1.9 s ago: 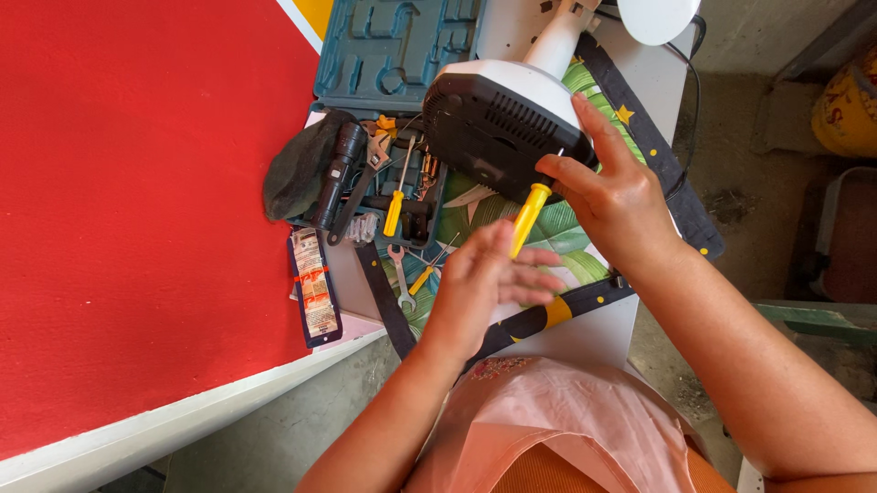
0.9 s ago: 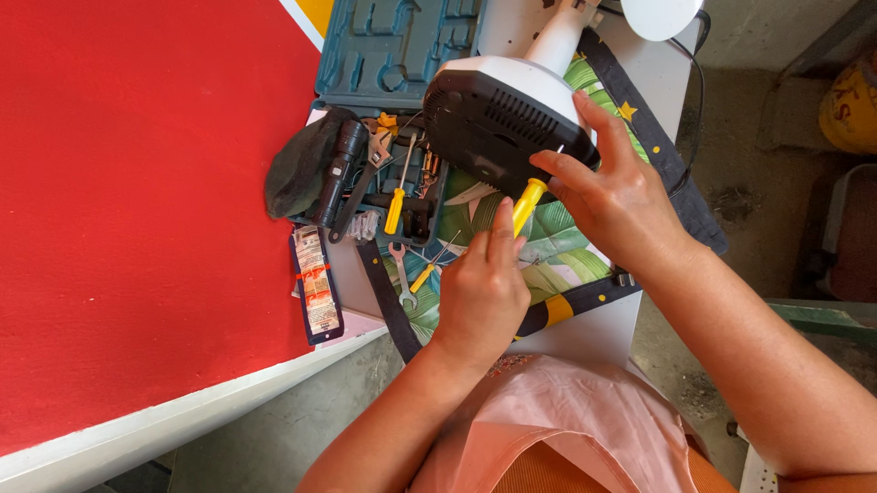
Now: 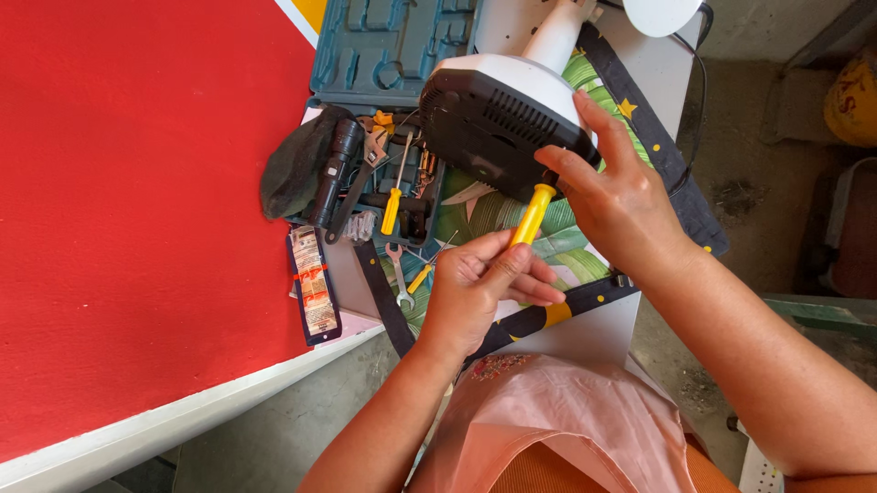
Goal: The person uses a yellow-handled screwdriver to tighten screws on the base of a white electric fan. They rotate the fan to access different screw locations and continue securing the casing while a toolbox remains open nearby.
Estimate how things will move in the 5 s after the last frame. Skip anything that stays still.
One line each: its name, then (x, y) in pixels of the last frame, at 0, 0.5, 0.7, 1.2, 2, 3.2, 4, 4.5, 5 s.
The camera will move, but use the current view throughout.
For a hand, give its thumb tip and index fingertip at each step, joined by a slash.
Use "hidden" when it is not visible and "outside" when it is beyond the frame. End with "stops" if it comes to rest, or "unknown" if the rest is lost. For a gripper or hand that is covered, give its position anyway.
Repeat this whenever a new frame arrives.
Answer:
white electric fan with black base: (511, 104) (512, 109) (512, 110) (514, 106) (516, 106) (516, 108) (509, 114) (507, 114) (505, 121)
left hand: (519, 247)/(537, 232) (529, 252)/(517, 209) (486, 239)/(535, 235) (520, 246)/(530, 214) (509, 229)/(552, 225) (514, 222)/(559, 225) (523, 239)/(511, 199) (518, 226)/(552, 224) (546, 235)/(527, 204)
right hand: (560, 178)/(544, 154) (556, 183)/(547, 158) (556, 181)/(548, 159) (557, 192)/(534, 161) (558, 179)/(553, 154) (563, 177)/(553, 158) (566, 172)/(544, 154) (574, 174)/(548, 155) (571, 163)/(574, 116)

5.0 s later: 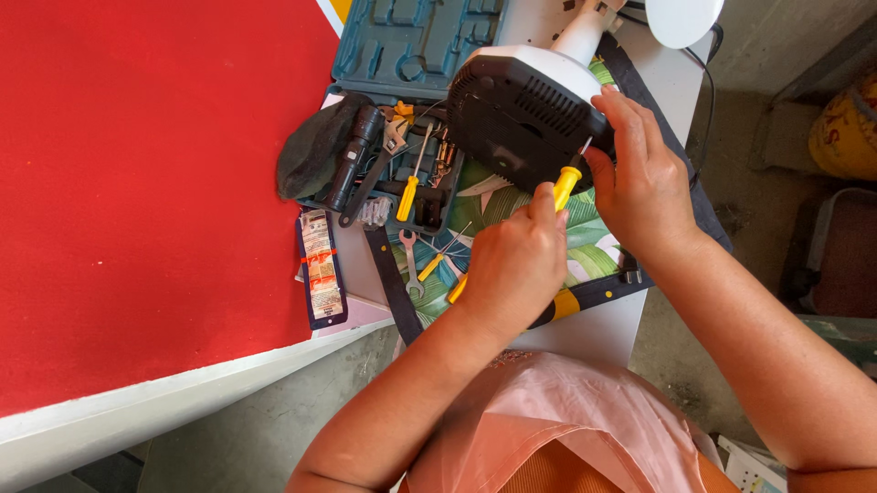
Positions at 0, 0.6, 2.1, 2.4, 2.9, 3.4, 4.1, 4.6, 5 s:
white electric fan with black base: (536, 100) (530, 105) (553, 41) (542, 81) (567, 97) stops
yellow-handled screwdriver with black collar: (563, 188) (405, 151) (386, 49) (416, 91) (460, 120) (479, 250) (489, 275) (493, 276) (508, 272)
left hand: (565, 217)/(548, 187) (422, 165)/(424, 173) (407, 63)/(419, 52) (432, 104)/(438, 79) (471, 129)/(463, 113) (489, 258)/(471, 247) (492, 282)/(485, 270) (495, 283)/(490, 272) (511, 280)/(506, 268)
right hand: (592, 150)/(602, 99) (559, 181)/(598, 92) (596, 125)/(678, 10) (572, 168)/(628, 76) (581, 177)/(619, 122) (550, 263)/(552, 249) (552, 248)/(553, 241) (552, 249)/(552, 243) (568, 229)/(562, 224)

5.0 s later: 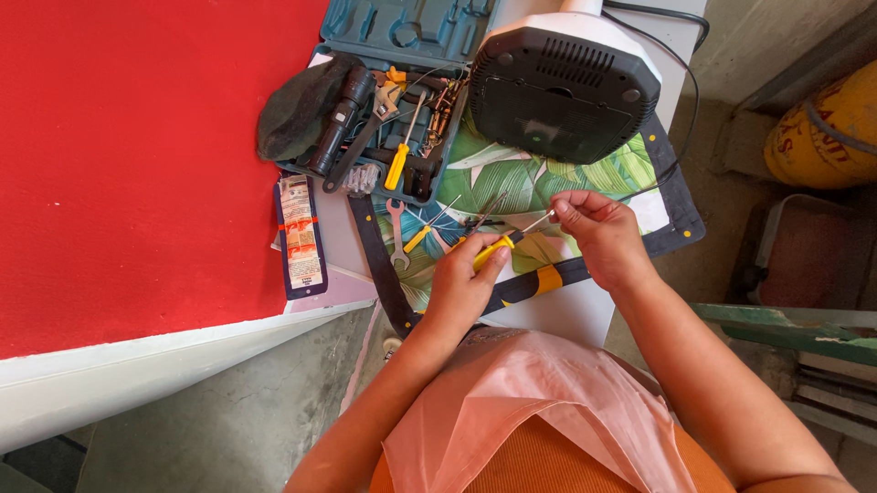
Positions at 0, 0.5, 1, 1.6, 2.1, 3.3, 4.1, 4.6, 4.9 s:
yellow-handled screwdriver with black collar: (503, 244) (576, 212) (591, 197) (601, 185) (603, 182) (614, 188) (612, 177) stops
left hand: (506, 251)/(501, 240) (577, 226)/(570, 220) (598, 211)/(591, 209) (606, 193)/(601, 196) (606, 185)/(610, 189) (609, 198)/(620, 218) (608, 214)/(607, 221) (603, 210)/(612, 225) (608, 220)/(605, 229)
right hand: (562, 206)/(556, 201) (618, 163)/(609, 159) (619, 149)/(610, 148) (621, 140)/(611, 140) (634, 149)/(624, 162) (618, 172)/(616, 176) (606, 184)/(598, 170) (609, 187)/(603, 169) (601, 196)/(607, 175)

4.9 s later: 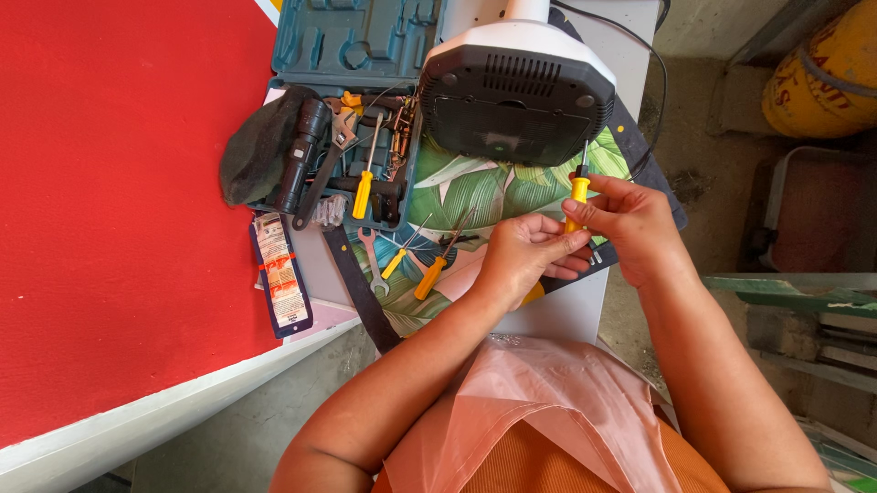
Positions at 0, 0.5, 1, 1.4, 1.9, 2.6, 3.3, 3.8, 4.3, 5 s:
white electric fan with black base: (518, 84) (518, 84) (518, 84) (539, 79) (528, 75) (524, 75) (526, 75) (523, 75) (522, 77) (528, 80)
yellow-handled screwdriver with black collar: (580, 189) (581, 187) (586, 187) (583, 191) (588, 181) (586, 182) (596, 185) stops
left hand: (581, 232)/(582, 238) (577, 233)/(575, 232) (577, 223)/(584, 220) (573, 37)/outside (569, 31)/(544, 17) (562, 32)/(544, 21) (562, 34)/(542, 20) (565, 33)/(544, 10) (592, 140)/(600, 149) (603, 69)/(586, 59)
right hand: (573, 206)/(579, 180) (576, 202)/(580, 182) (572, 202)/(586, 186) (574, 192)/(575, 187) (577, 182)/(579, 176) (596, 178)/(574, 179) (599, 171)/(588, 178) (605, 172)/(584, 158) (609, 161)/(594, 160) (583, 204)/(604, 205)

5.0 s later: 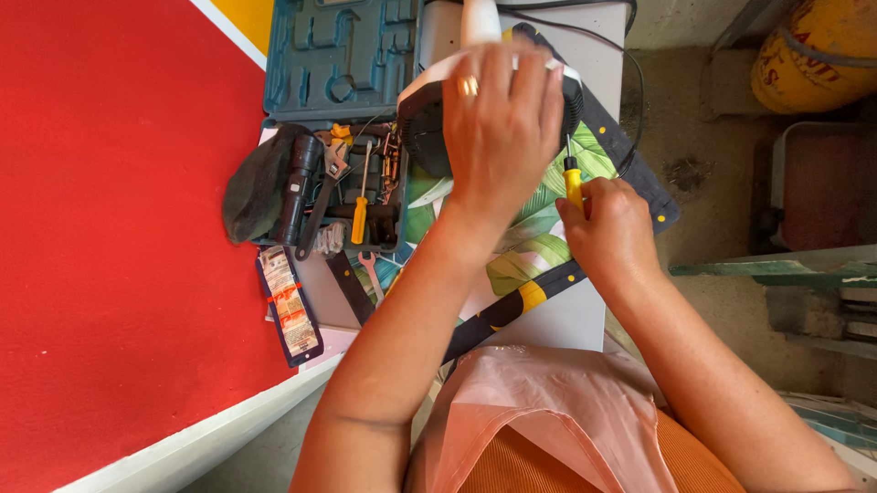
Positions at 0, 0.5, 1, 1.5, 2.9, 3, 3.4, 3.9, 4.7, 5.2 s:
left hand: (554, 81)/(537, 74) (535, 59)/(508, 36) (531, 57)/(505, 35) (532, 60)/(508, 37) (532, 60)/(507, 34) (532, 60)/(507, 34) (531, 58)/(507, 32) (536, 60)/(510, 34) stops
right hand: (561, 207)/(582, 205) (581, 187)/(562, 179) (570, 182)/(566, 184) (573, 184)/(552, 174) (564, 184)/(550, 180) (564, 186)/(556, 180) (578, 181)/(567, 183) (589, 171)/(572, 176) (593, 175)/(574, 173) (571, 168)/(569, 173)

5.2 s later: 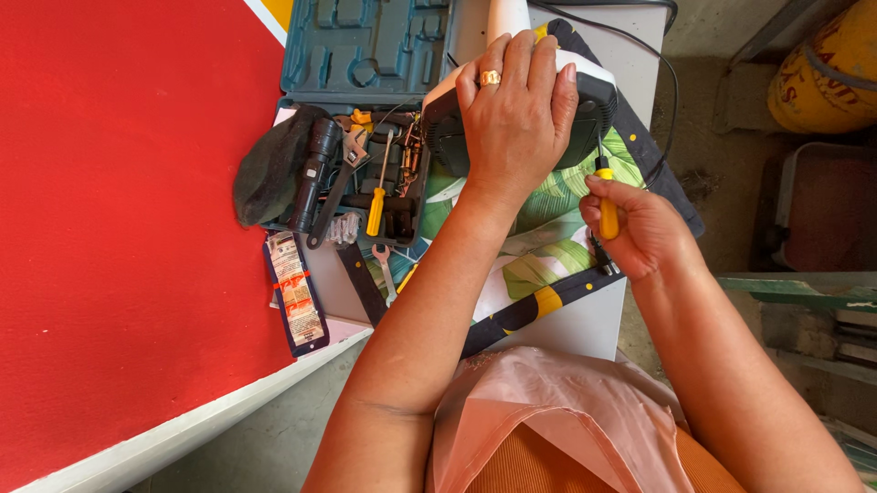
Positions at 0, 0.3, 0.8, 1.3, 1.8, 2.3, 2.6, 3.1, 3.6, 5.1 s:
right hand: (593, 178)/(590, 182) (598, 181)/(592, 190) (606, 175)/(585, 183) (614, 173)/(594, 172) (605, 178)/(592, 181) (607, 180)/(594, 178) (594, 179)/(595, 176) (607, 169)/(591, 179) (595, 176)/(589, 178) (581, 181)/(587, 183)

